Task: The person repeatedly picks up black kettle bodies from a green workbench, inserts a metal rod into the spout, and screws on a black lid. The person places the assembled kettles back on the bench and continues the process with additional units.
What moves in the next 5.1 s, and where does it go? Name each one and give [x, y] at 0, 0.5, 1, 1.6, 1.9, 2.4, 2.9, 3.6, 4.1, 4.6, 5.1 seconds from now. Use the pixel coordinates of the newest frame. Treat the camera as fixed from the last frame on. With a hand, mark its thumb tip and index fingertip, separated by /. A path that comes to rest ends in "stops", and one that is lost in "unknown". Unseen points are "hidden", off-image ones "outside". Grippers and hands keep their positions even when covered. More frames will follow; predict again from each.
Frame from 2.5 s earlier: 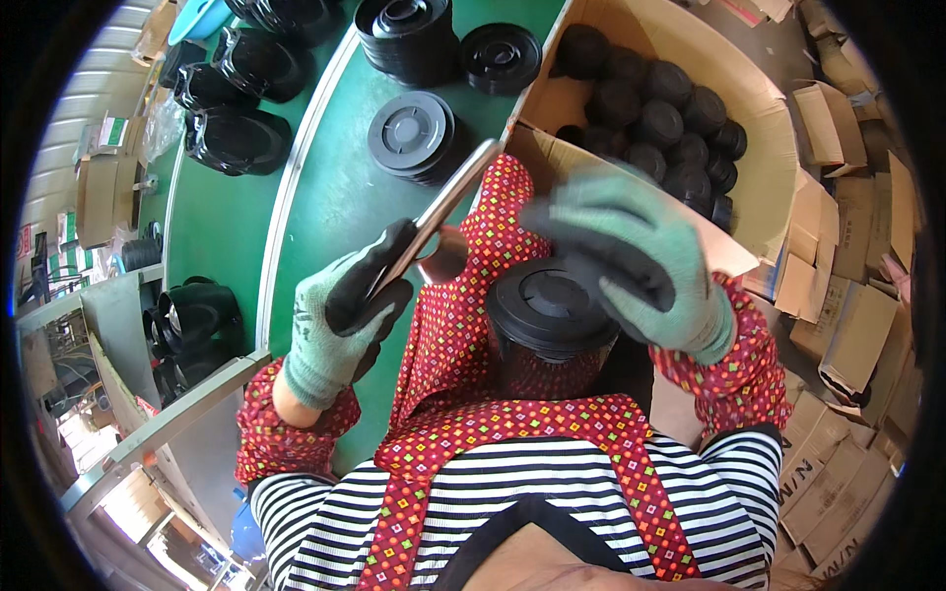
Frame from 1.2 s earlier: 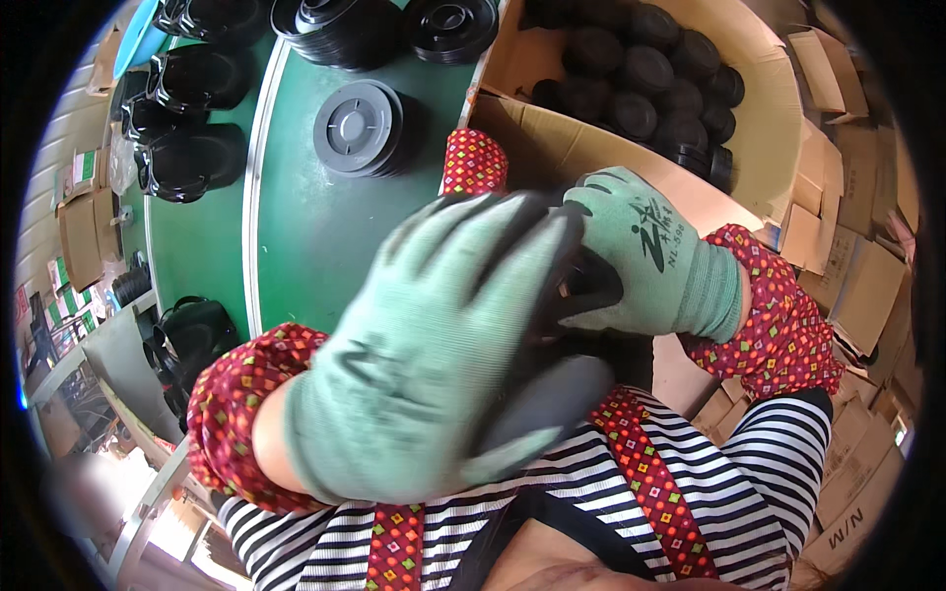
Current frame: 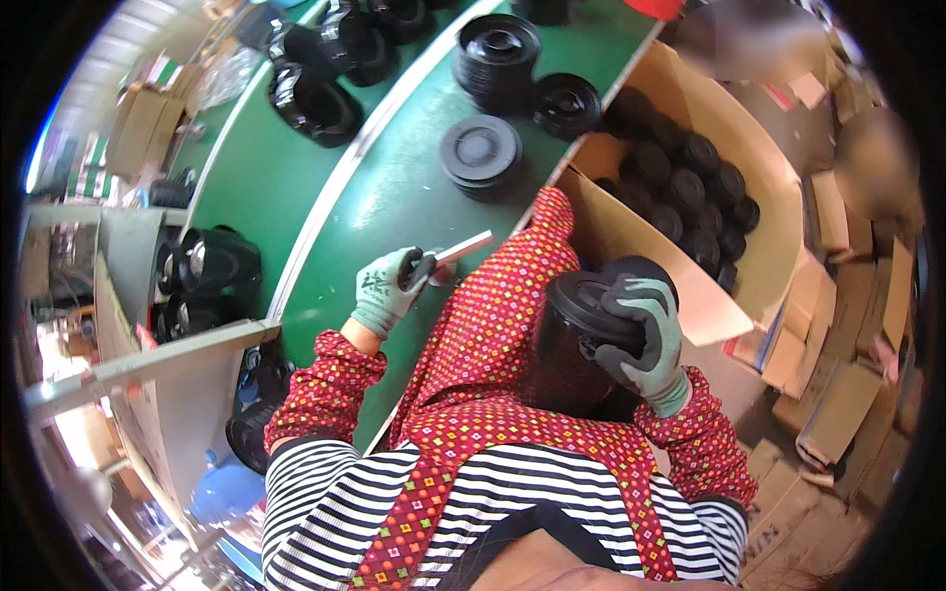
black kettle body: [573, 355] [450, 263] [250, 120] [273, 98] stops
black kettle body: [220, 262] [220, 262] [220, 262] [209, 252] [221, 242] [446, 247] [473, 315] [426, 296] [472, 319] [500, 305] [508, 325]
round black lid: [479, 151] [479, 151] [479, 151] [479, 151] [479, 151] [479, 151] [479, 151] [484, 173] [562, 312] [600, 295] [617, 330]
left hand: [431, 266]/[422, 254] [414, 362]/[409, 318] [249, 142]/[254, 144] [249, 222]/[200, 230] [244, 245]/[223, 247] [418, 331]/[410, 296] [430, 339]/[452, 258] [418, 294]/[438, 270] [461, 316]/[490, 287] [452, 319]/[440, 256] [490, 325]/[486, 264]
right hand: [591, 352]/[611, 298] [548, 198]/[515, 187] [466, 305]/[458, 265] [478, 297]/[466, 264] [469, 283]/[458, 246] [469, 240]/[466, 190] [556, 300]/[514, 271] [468, 215]/[472, 132] [558, 375]/[567, 236] [673, 343]/[624, 219] [598, 368]/[628, 258]

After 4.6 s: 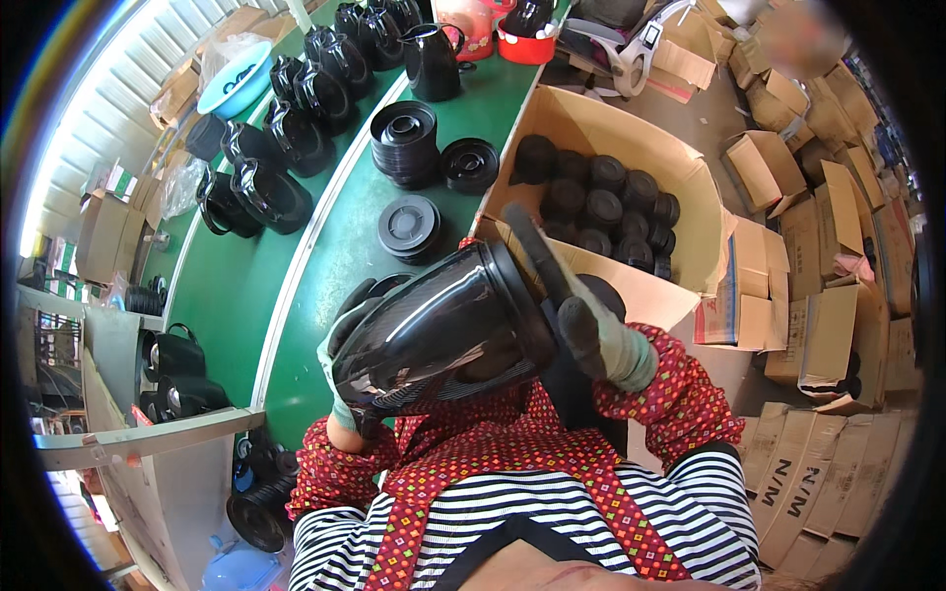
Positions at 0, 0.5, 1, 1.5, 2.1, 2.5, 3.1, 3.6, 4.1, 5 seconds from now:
black kettle body: [440, 331] [447, 342] [455, 334] [457, 351] [463, 357] [477, 356] [446, 337] [468, 313] [543, 315] [528, 371]
round black lid: [522, 300] [529, 309] [556, 311] [556, 324] [555, 337] [577, 338] [521, 323] [566, 301] [552, 307] [534, 316]
left hand: [403, 350]/[383, 302] [441, 357]/[424, 306] [409, 328]/[384, 288] [430, 355]/[410, 321] [410, 348]/[409, 312] [431, 356]/[412, 314] [440, 351]/[445, 304] [395, 304]/[417, 269] [472, 377]/[430, 268] [412, 378]/[390, 317]
right hand: [562, 290]/[507, 224] [518, 340]/[516, 251] [536, 267]/[508, 241] [516, 324]/[503, 259] [545, 285]/[515, 270] [552, 304]/[507, 280] [561, 363]/[515, 266] [577, 298]/[549, 244] [549, 293]/[528, 257] [523, 315]/[533, 300]

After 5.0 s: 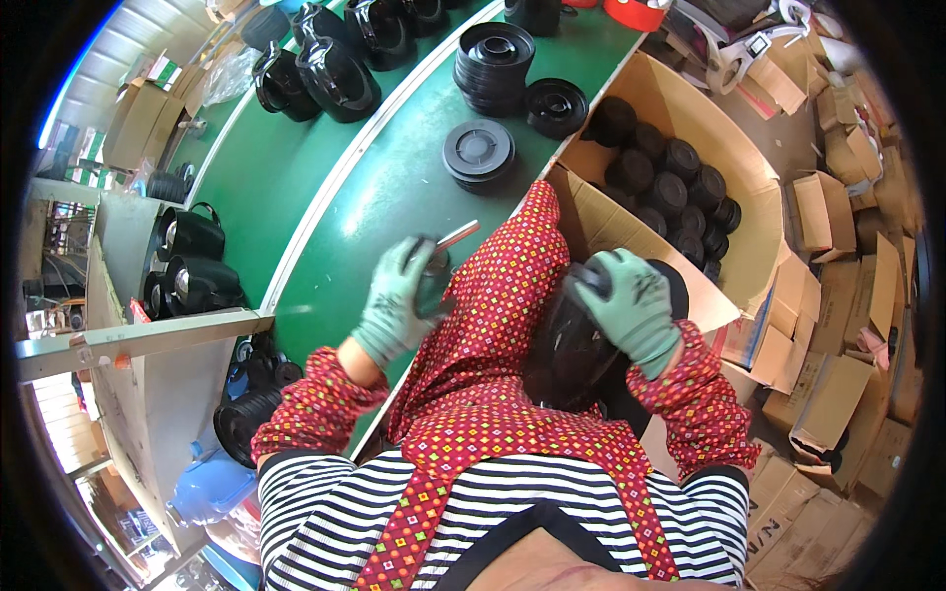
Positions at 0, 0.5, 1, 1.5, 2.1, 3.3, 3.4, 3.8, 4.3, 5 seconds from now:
metal T-handle tool: [440, 247] [471, 224] [533, 231] [612, 243] hidden [501, 191] [452, 217] [400, 254] stops
black kettle body: [573, 340] [588, 297] [654, 294] [590, 249] hidden [595, 316] [587, 319] [550, 222] [293, 132] [298, 119]
round black lid: [594, 284] [585, 273] [579, 266] [574, 260] hidden [594, 280] [591, 281] hidden hidden hidden
left hand: [445, 315]/[440, 245] [430, 269]/[444, 219] [622, 322]/[654, 275] [636, 356]/[645, 333] [682, 273]/[667, 229] [463, 208]/[464, 198] [428, 234]/[422, 225] [460, 328]/[438, 237] [301, 150]/[302, 156] [204, 208]/[185, 219]
right hand: [585, 280]/[598, 267] [588, 261]/[567, 219] [578, 223]/[570, 202] [590, 250]/[585, 243] [580, 237]/[568, 216] [595, 334]/[616, 250] [586, 333]/[604, 273] [622, 152]/[591, 147] [475, 214]/[468, 197] [518, 209]/[504, 202]

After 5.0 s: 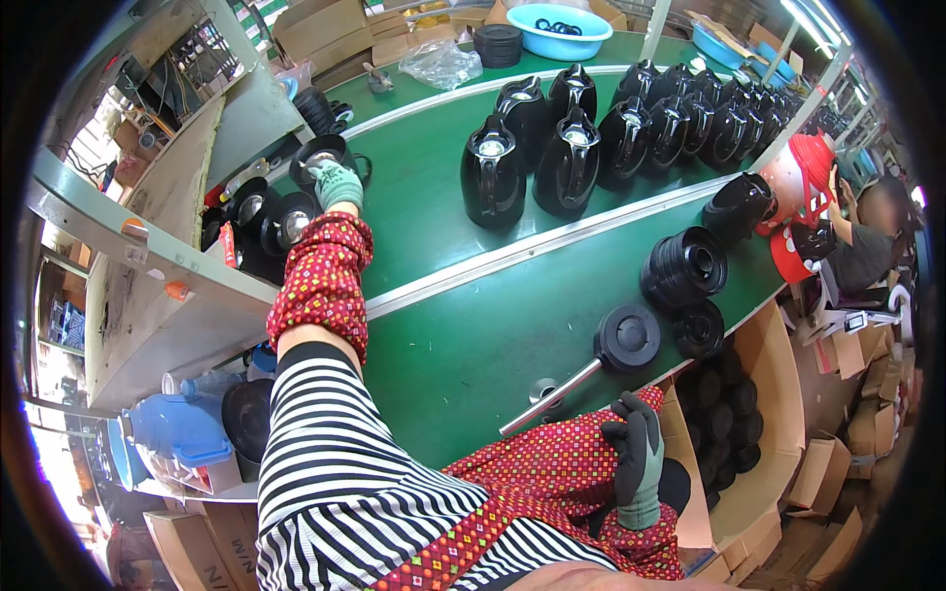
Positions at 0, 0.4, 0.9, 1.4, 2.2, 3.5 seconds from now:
black kettle body: [325, 170] [443, 243] [601, 422] [517, 435] [562, 432] [624, 503]
round black lid: [630, 335] [630, 335] [630, 335] [630, 335] [660, 466] [682, 535]
left hand: [344, 168]/[318, 161] [437, 286]/[432, 260] [498, 373]/[495, 317] [521, 410]/[548, 398] [531, 407]/[555, 404] [599, 482]/[627, 437]
right hand: [638, 415]/[626, 395] [555, 369]/[577, 323] [657, 454]/[637, 409] [608, 381]/[607, 335] [644, 501]/[676, 421] [716, 508]/[690, 454]

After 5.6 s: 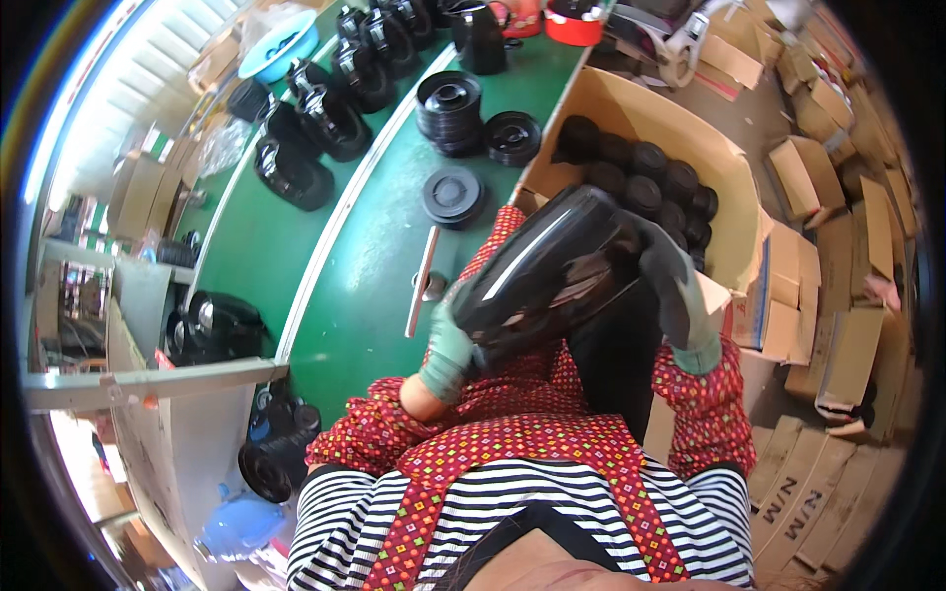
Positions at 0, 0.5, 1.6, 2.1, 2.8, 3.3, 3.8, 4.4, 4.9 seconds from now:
metal T-handle tool: [424, 282] [424, 278] [559, 219] [558, 228] [556, 239] [460, 229] [387, 284] stops
black kettle body: [550, 276] [552, 344] [532, 256] [578, 270] [551, 301] [556, 315] [534, 248] [251, 202] [258, 179]
round black lid: [618, 229] [556, 285] [529, 268] [575, 278] [543, 293] [558, 280] hidden hidden hidden
left hand: [506, 319]/[500, 283] [426, 317]/[400, 266] [617, 325]/[633, 289] [575, 264]/[586, 230] [537, 262]/[553, 242] [437, 258]/[428, 249] [461, 350]/[429, 272] [259, 219]/[262, 223] [264, 225]/[226, 236]
right hand: [648, 251]/[618, 219] [556, 315]/[549, 277] [539, 248]/[520, 240] [550, 261]/[540, 237] [576, 280]/[570, 223] [580, 320]/[582, 251] [573, 182]/[567, 183] [469, 279]/[468, 244] [471, 281]/[461, 256]

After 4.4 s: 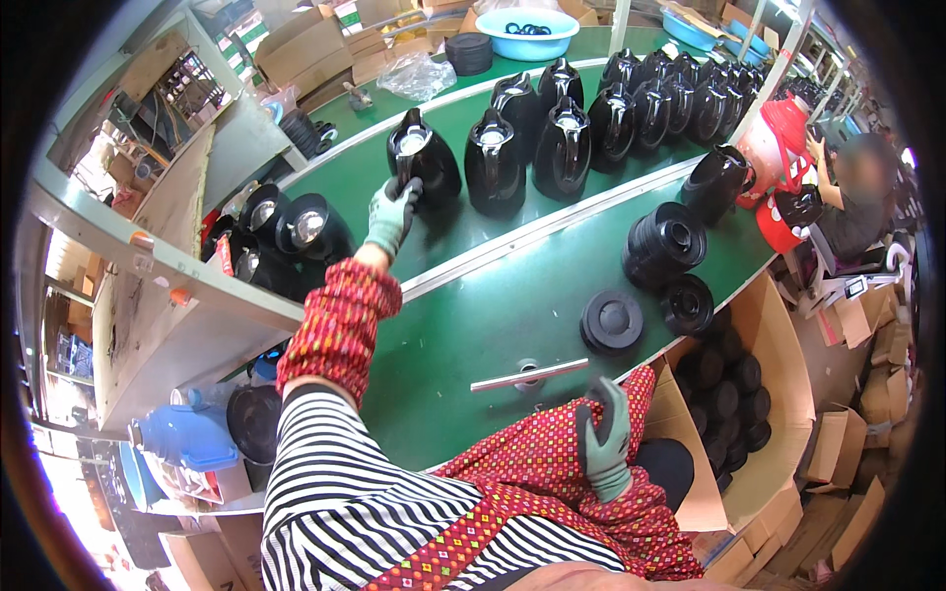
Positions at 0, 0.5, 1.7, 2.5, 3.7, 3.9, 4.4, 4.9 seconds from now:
black kettle body: [424, 161] [445, 144] stops
black kettle body: [315, 233] [315, 233] [604, 412] [470, 385] [544, 425] [565, 413] [558, 405] [522, 398]
round black lid: [612, 319] [612, 319] [612, 319] [605, 319] [660, 494] [685, 474] [687, 473] [670, 483]
left hand: [418, 182]/[415, 185] [419, 192]/[373, 170] [517, 376]/[515, 298] [485, 391]/[498, 352] [571, 400]/[598, 413] [567, 430]/[589, 399] [552, 429]/[564, 384] [564, 422]/[570, 368]
right hand: [582, 408]/[602, 379] [582, 412]/[590, 385] [670, 447]/[645, 415] [573, 335]/[591, 286] [613, 540]/[683, 472] [668, 525]/[713, 436] [676, 499]/[716, 429] [675, 504]/[703, 427]

